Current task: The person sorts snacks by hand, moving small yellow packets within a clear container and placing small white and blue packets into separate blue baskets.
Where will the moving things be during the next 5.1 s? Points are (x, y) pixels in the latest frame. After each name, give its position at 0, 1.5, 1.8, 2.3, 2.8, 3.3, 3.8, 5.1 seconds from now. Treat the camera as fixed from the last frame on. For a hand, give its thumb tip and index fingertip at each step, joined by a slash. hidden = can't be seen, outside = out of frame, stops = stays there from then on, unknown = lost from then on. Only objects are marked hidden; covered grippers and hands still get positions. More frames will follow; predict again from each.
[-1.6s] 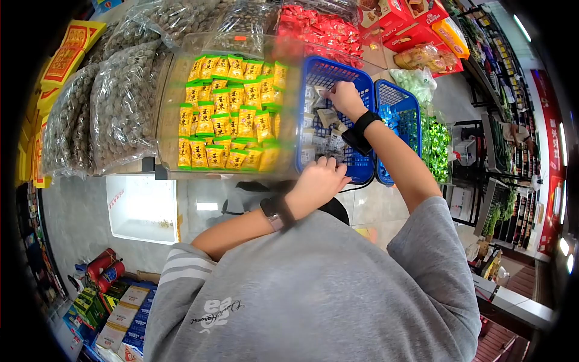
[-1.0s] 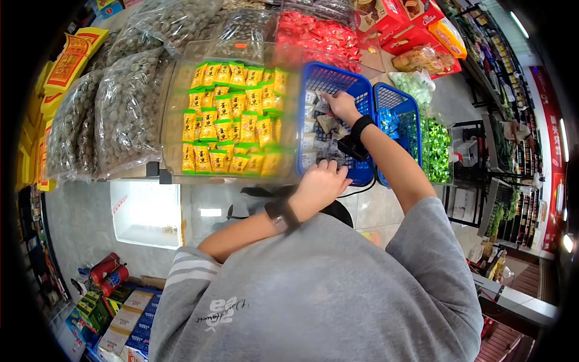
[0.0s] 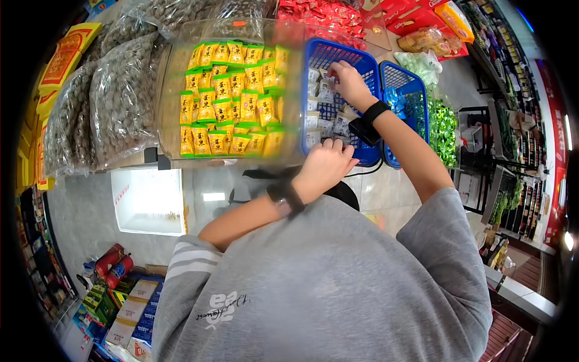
right hand: (328, 81)/(329, 75) (325, 95)/(324, 93) (330, 115)/(325, 109) (335, 130)/(331, 121) (339, 117)/(334, 110) (336, 108)/(339, 105) (343, 128)/(339, 125) (340, 128)/(335, 126)

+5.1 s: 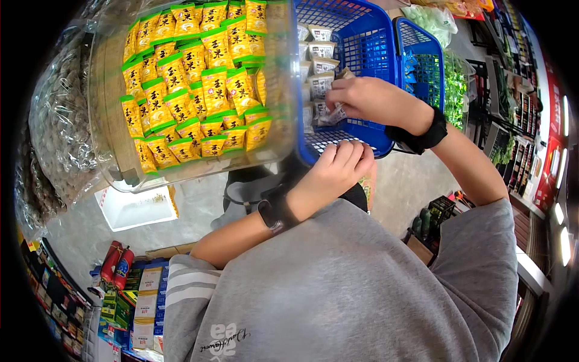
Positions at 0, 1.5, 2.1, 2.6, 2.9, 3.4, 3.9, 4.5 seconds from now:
small white snack packet: hidden (342, 81) (343, 77) (336, 73) (349, 56) (345, 42) stops
right hand: (344, 105)/(337, 103) (352, 87)/(346, 69) (348, 80)/(348, 60) (348, 86)/(337, 65) (353, 61)/(352, 45) (353, 32)/(351, 21) (348, 41)/(342, 30) (351, 30)/(346, 29)

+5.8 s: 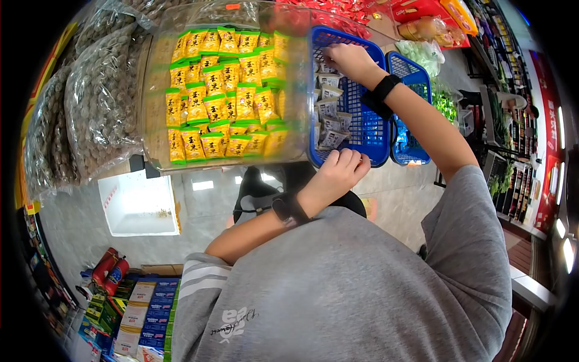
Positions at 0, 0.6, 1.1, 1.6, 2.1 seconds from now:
small white snack packet: (329, 60) (342, 68) stops
small white snack packet: (344, 119) (344, 119) (353, 121) (346, 80) (345, 83)
right hand: (331, 57)/(329, 54) (349, 110)/(347, 104) (362, 108)/(364, 106) (355, 66)/(353, 67) (352, 71)/(351, 68)

